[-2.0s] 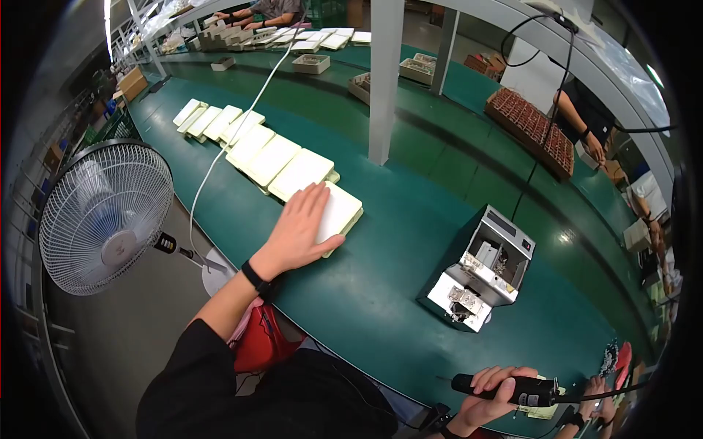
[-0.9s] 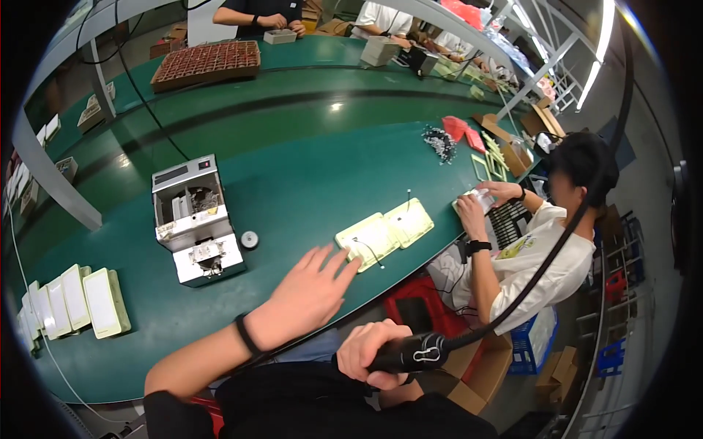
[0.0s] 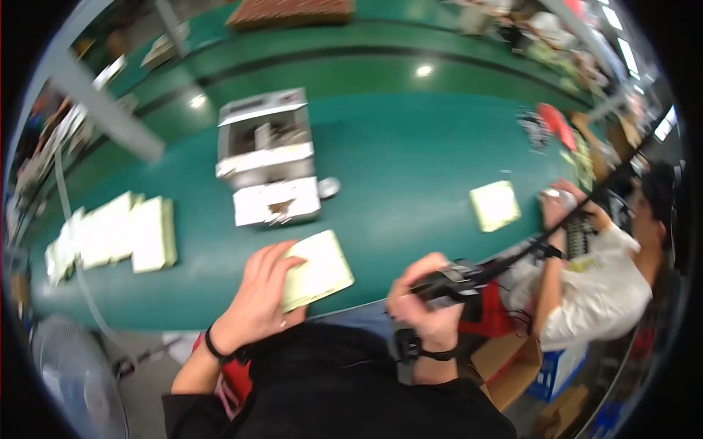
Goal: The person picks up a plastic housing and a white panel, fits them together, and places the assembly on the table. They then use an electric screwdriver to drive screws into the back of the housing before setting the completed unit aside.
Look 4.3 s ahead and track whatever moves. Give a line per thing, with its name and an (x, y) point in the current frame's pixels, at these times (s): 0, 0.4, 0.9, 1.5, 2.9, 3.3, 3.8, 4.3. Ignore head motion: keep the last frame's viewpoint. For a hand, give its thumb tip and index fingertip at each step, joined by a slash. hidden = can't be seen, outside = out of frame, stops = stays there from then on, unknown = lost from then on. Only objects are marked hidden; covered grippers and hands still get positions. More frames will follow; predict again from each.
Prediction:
black electric screwdriver: (437, 289) (412, 290) (411, 285) (349, 222) (351, 186) stops
pale green housing back cover: (314, 269) (276, 269) (163, 266) (200, 266) stops
pale green housing front frame: (319, 278) (287, 287) stops
white panel with black wire: hidden (298, 293) (282, 283) (282, 283) (282, 283) (282, 283) (285, 291) (312, 297)
left hand: (298, 305)/(301, 260) (275, 314)/(266, 257) (186, 311)/(164, 253) (248, 314)/(240, 306) (275, 318)/(259, 283) (275, 317)/(257, 283) (277, 328)/(232, 267) (295, 306)/(290, 271)
right hand: (393, 299)/(411, 277) (384, 297)/(400, 277) (408, 290)/(416, 257) (327, 218)/(352, 181) (281, 290)/(273, 278) (280, 290)/(273, 281) (281, 290)/(275, 281) (317, 260)/(314, 266)

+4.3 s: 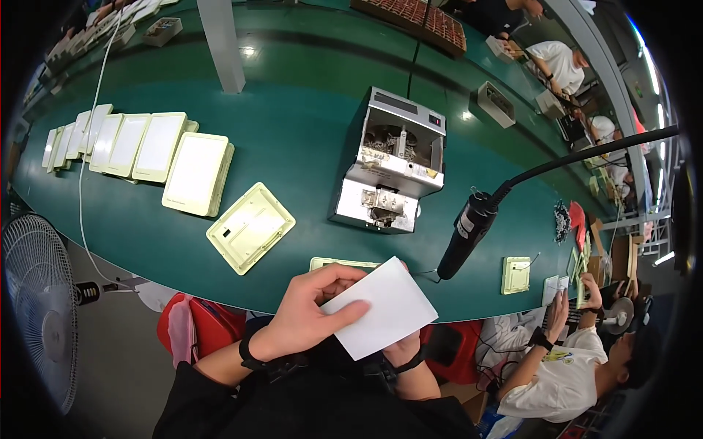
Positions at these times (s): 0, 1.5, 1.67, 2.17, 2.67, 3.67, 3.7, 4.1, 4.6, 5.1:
pale green housing back cover: (250, 228) (250, 228) (250, 228) (250, 228) (250, 228) (250, 228) (250, 228) (250, 228) (269, 217) (263, 234)
pale green housing front frame: (345, 274) (345, 274) (345, 274) (345, 274) (355, 295) (346, 289) (346, 288) (354, 287) stops
white panel with black wire: (380, 307) (368, 320) (412, 314) (429, 330) (441, 329) (345, 291) (346, 290) (355, 286) stops
left hand: (368, 313)/(366, 275) (361, 374)/(379, 272) (388, 362)/(396, 267) (320, 317)/(316, 262) (328, 324)/(322, 261) (320, 323)/(321, 259) (320, 322)/(321, 259) (318, 324)/(323, 281) (288, 264)/(275, 209) (272, 264)/(259, 207)
right hand: (398, 275)/(389, 278) (378, 306)/(382, 303) (428, 293)/(423, 276) (455, 300)/(448, 293) (451, 298)/(458, 308) (344, 288)/(339, 283) (343, 288)/(339, 283) (366, 305)/(362, 285) (378, 304)/(378, 282) (355, 320)/(363, 285)

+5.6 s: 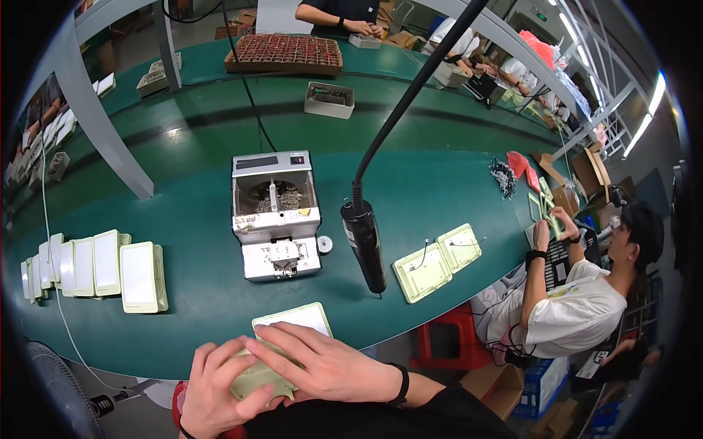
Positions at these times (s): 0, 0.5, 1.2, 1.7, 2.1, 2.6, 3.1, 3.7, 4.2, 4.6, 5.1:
pale green housing back cover: (261, 375) (260, 388) (302, 403) (283, 394) (282, 383) (307, 363) (295, 367) (300, 353) (296, 355) stops
left hand: (284, 402)/(270, 378) (214, 396)/(182, 331) (266, 414)/(241, 374) (240, 399)/(219, 355) (238, 374)/(226, 341) (268, 356)/(271, 342) (278, 354)/(275, 348) (285, 349)/(283, 340) (279, 354)/(280, 346) stops
right hand: (283, 394)/(251, 337) (297, 393)/(277, 354) (331, 411)/(314, 376) (308, 399)/(288, 359) (303, 398)/(287, 356) (317, 388)/(313, 332) (311, 390)/(296, 341) (320, 379)/(303, 324) (309, 384)/(294, 323) stops

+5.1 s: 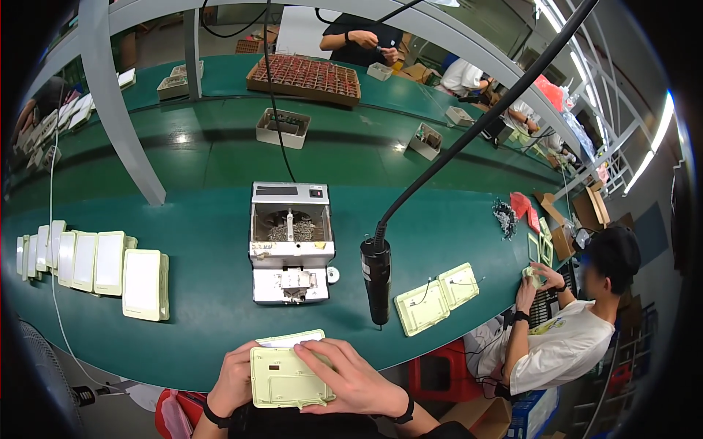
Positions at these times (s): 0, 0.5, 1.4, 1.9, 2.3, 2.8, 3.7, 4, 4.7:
pale green housing back cover: (291, 376) (294, 376) (293, 372) (293, 383) (295, 374) (291, 390) (293, 361) (296, 362) (296, 356)
left hand: (277, 375)/(277, 365) (276, 375)/(275, 364) (279, 377)/(278, 361) (277, 380)/(275, 366) (280, 374)/(278, 361) (288, 382)/(282, 368) (277, 388)/(262, 344) (283, 389)/(271, 343) (322, 411)/(314, 367)

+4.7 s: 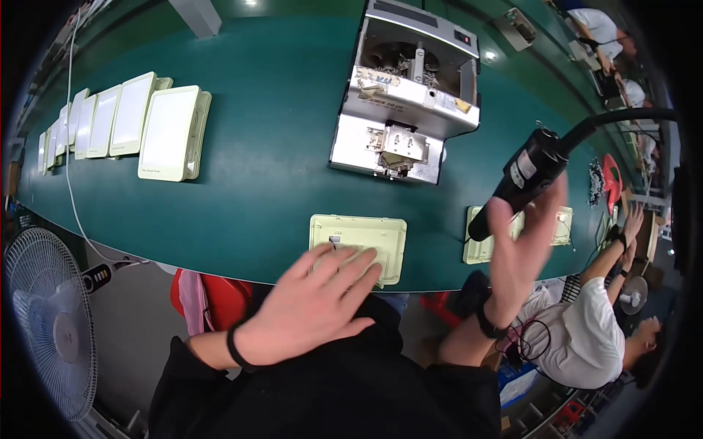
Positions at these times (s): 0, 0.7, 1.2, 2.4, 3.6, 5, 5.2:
black electric screwdriver: (521, 181) (434, 183) (303, 264) (307, 250) (453, 222) (518, 251) (511, 207)
left hand: (362, 325)/(374, 268) (364, 308)/(374, 271) (367, 314)/(367, 280) (359, 314)/(368, 281) (353, 274)/(370, 256) (351, 274)/(380, 253) (351, 272)/(381, 251)
right hand: (506, 189)/(541, 163) (541, 176)/(559, 148) (371, 287)/(429, 237) (347, 246)/(396, 225) (437, 202)/(474, 183) (548, 192)/(590, 164) (495, 148)/(540, 120)

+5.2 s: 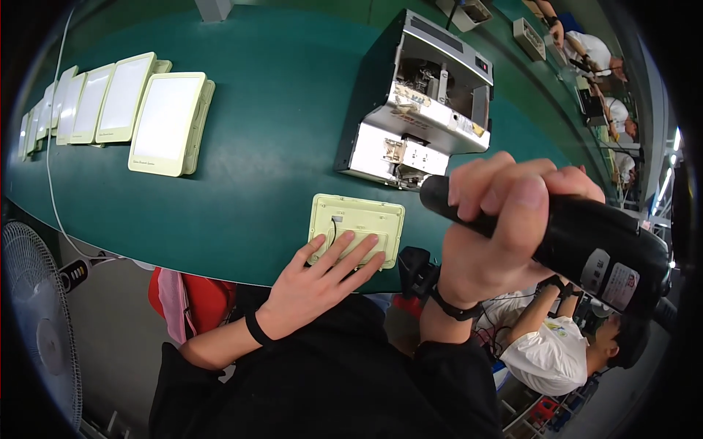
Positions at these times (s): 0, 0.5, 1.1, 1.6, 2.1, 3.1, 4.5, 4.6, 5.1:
black electric screwdriver: (549, 234) (505, 296) (498, 282) (545, 208) (417, 323) (503, 340) (472, 317) (469, 320) (561, 279)
left hand: (345, 274)/(377, 254) (344, 275)/(376, 256) (346, 274)/(377, 253) (337, 288)/(340, 214) (337, 266)/(341, 188) (332, 269)/(333, 205) (324, 262)/(320, 200) (331, 265)/(326, 207) (325, 265)/(328, 227)
right hand: (527, 182)/(559, 162) (487, 277)/(514, 261) (475, 256)/(495, 251) (532, 165)/(561, 144) (390, 317)/(438, 286) (489, 328)/(526, 301) (440, 305)/(469, 294) (430, 308)/(457, 293) (526, 233)/(565, 224)

